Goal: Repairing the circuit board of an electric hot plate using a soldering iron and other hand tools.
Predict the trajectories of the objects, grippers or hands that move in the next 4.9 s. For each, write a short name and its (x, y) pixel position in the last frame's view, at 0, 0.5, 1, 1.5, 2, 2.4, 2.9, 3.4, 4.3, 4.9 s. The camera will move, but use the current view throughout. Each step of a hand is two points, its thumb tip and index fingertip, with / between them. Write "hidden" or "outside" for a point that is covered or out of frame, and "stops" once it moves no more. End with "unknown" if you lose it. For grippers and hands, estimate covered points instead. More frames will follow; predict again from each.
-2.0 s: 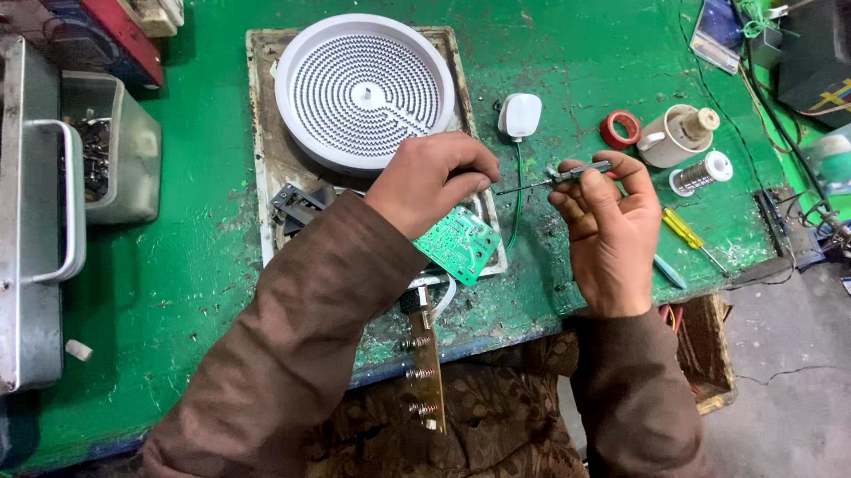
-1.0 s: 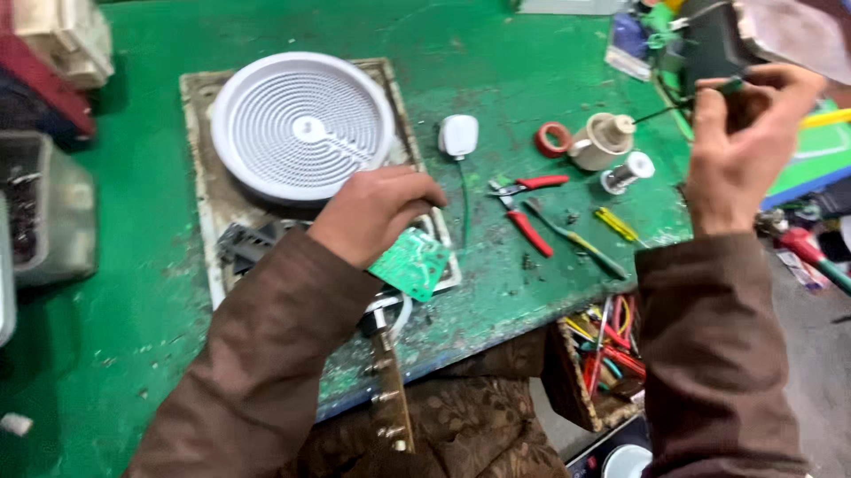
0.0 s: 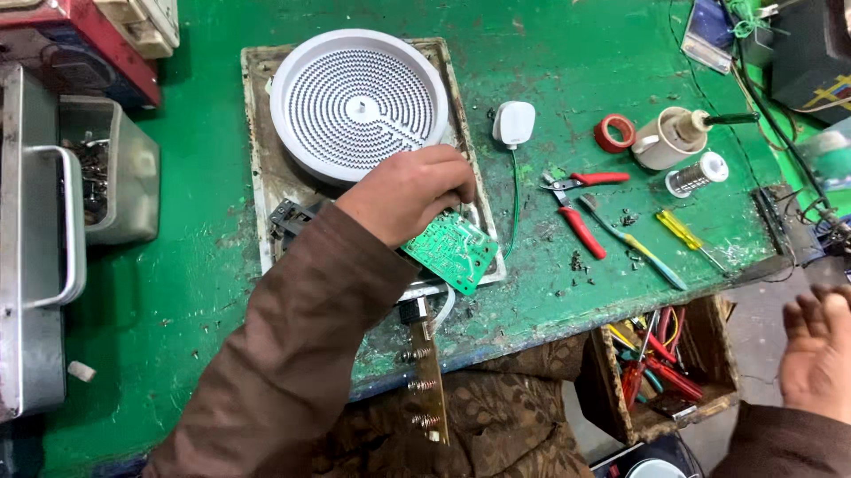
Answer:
red and green soldering iron: hidden hidden hidden (825, 268) (806, 256) (804, 254) (797, 251) (828, 253) (550, 236) (542, 238)
left hand: (457, 199)/(461, 201) (452, 198)/(460, 200) (461, 202)/(461, 202) (458, 205)/(464, 204) (456, 201)/(463, 203) (453, 198)/(461, 203) (453, 196)/(459, 201) (445, 196)/(451, 203) (429, 190)/(445, 200) (437, 192)/(447, 199)

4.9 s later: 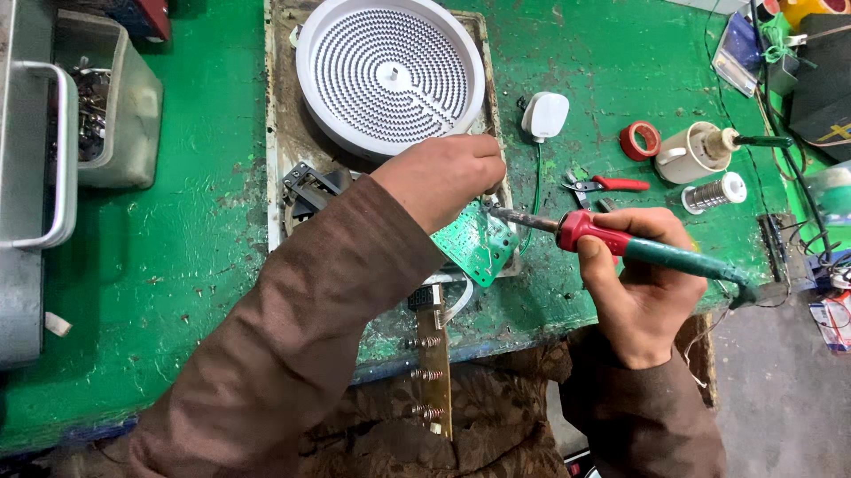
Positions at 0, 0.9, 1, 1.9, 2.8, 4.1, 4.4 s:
red and green soldering iron: (609, 240) (610, 252) (605, 251) (616, 257) (760, 313) outside outside
right hand: (588, 234)/(603, 224) (584, 250)/(608, 234) (580, 251)/(604, 233) (589, 257)/(615, 240) (747, 305)/(776, 304) outside (784, 312)/(781, 295)

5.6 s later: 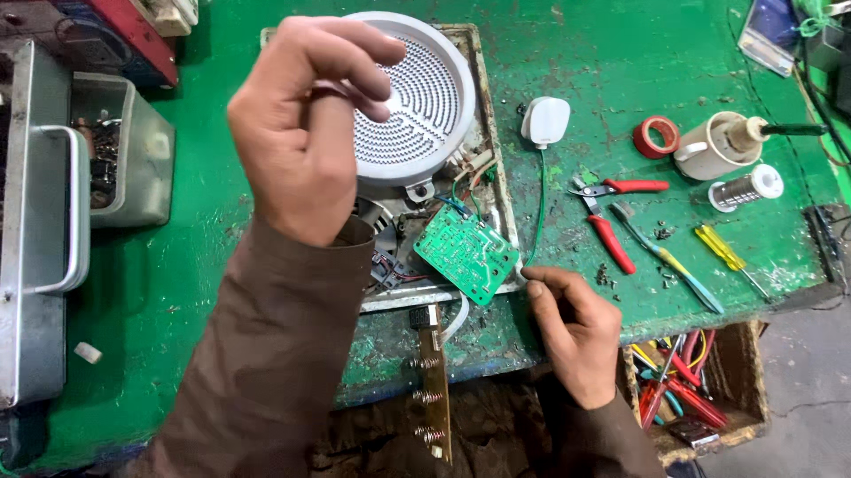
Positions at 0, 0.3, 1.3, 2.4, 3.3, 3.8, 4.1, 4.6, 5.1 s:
blue and yellow toothbrush: (666, 256) (666, 256) (663, 257) (545, 288) (560, 295) (544, 287) (524, 301) (487, 267) (489, 284)
left hand: (335, 95)/(381, 95) (290, 92)/(305, 107) (378, 144)/(415, 128) (450, 306)/(480, 233) (445, 308)/(479, 238) (428, 287)/(464, 196) (423, 288)/(441, 196) (431, 282)/(443, 201) (428, 287)/(441, 204)
right hand: (536, 288)/(529, 274) (536, 287)/(530, 273) (686, 278)/(688, 267) (569, 329)/(553, 286) (610, 341)/(569, 296) (575, 327)/(548, 286) (562, 342)/(531, 302) (532, 303)/(492, 267) (530, 317)/(491, 281)

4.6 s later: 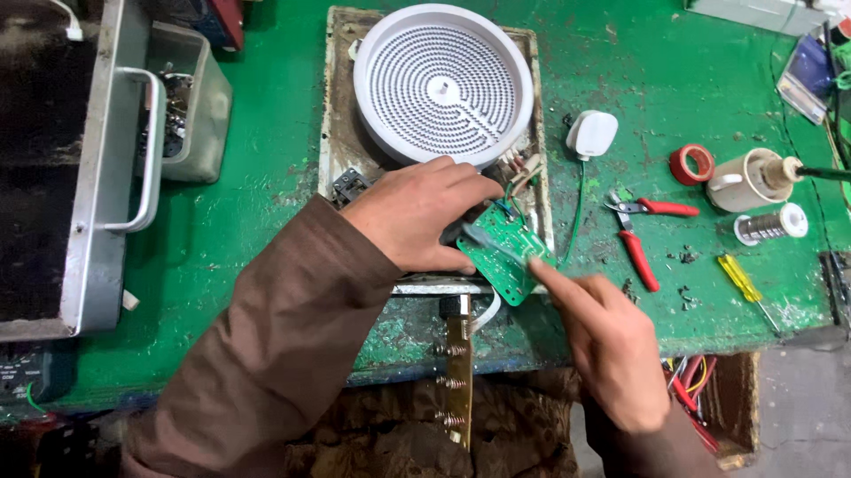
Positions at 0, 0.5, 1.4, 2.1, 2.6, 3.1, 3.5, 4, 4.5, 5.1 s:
blue and yellow toothbrush: (527, 264) (525, 280) (517, 278) (541, 250) (548, 244) (555, 269) (541, 255) (522, 299) (627, 269) (556, 320)
right hand: (569, 304)/(536, 265) (566, 317)/(535, 277) (571, 313)/(535, 270) (574, 285)/(556, 252) (584, 282)/(557, 247) (588, 314)/(562, 271) (569, 300)/(551, 257) (569, 334)/(538, 292) (632, 310)/(630, 272) (604, 358)/(583, 314)

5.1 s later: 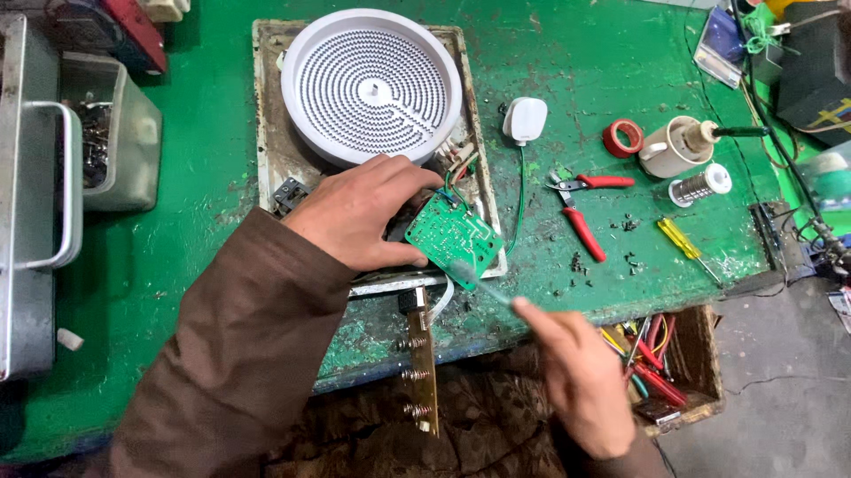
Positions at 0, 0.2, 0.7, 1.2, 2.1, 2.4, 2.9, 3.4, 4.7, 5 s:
blue and yellow toothbrush: (512, 303) (572, 259) (523, 315) (650, 259) (642, 236) stops
green circuit board: (453, 238) (454, 239) (455, 238) (455, 241) (453, 254) (429, 239) (468, 240) (495, 214) (462, 230) (448, 242)
brown display board with springs: (422, 361) (422, 361) (422, 361) (422, 361) (422, 361) (423, 370) (431, 365) (420, 333) (337, 302) (334, 304)
left hand: (424, 263)/(437, 183) (424, 263)/(438, 183) (425, 262)/(439, 182) (420, 269)/(442, 181) (436, 431)/(382, 324) (464, 441)/(395, 327) (461, 443)/(396, 339) (424, 412)/(361, 330) (319, 365)/(281, 306) (317, 363)/(281, 306)
right hand: (562, 333)/(537, 294) (577, 302)/(573, 261) (573, 350)/(547, 307) (668, 288)/(668, 264) (475, 282)/(488, 191) (395, 271)/(431, 208) (445, 244)/(466, 194) (504, 216)/(499, 173) (480, 262)/(503, 237) (471, 274)/(496, 244)

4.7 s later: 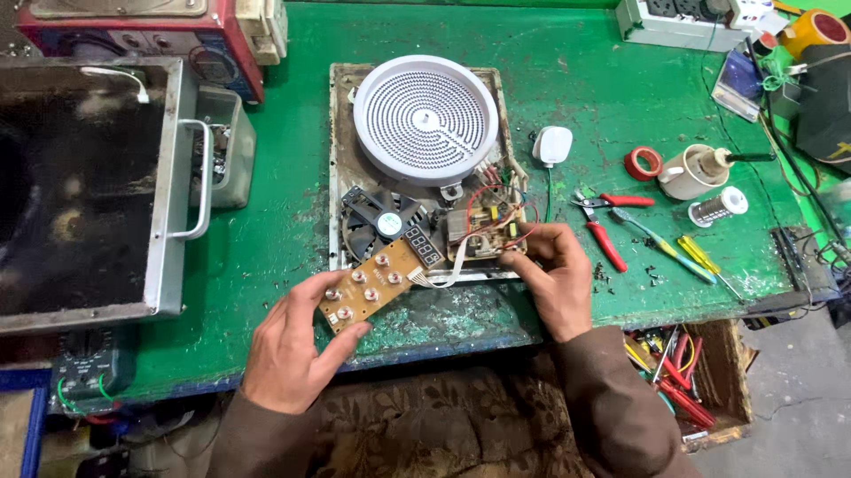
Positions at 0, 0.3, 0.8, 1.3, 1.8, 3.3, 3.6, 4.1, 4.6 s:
brown display board with springs: (379, 279) (376, 282) (386, 275) (389, 246) (360, 244) stops
left hand: (363, 328)/(336, 276) (361, 328)/(335, 278) (368, 320)/(346, 263) (364, 280)/(369, 225) (474, 297)/(462, 203) (469, 213)/(465, 211) (468, 213)/(466, 212) (463, 210)/(462, 196) (460, 253)/(462, 195)
right hand: (502, 256)/(522, 236) (493, 265)/(516, 241) (504, 259)/(513, 240) (502, 261)/(513, 242) (503, 260)/(510, 245) (494, 270)/(512, 246) (495, 270)/(503, 245) (497, 273)/(506, 241) (496, 267)/(502, 229)

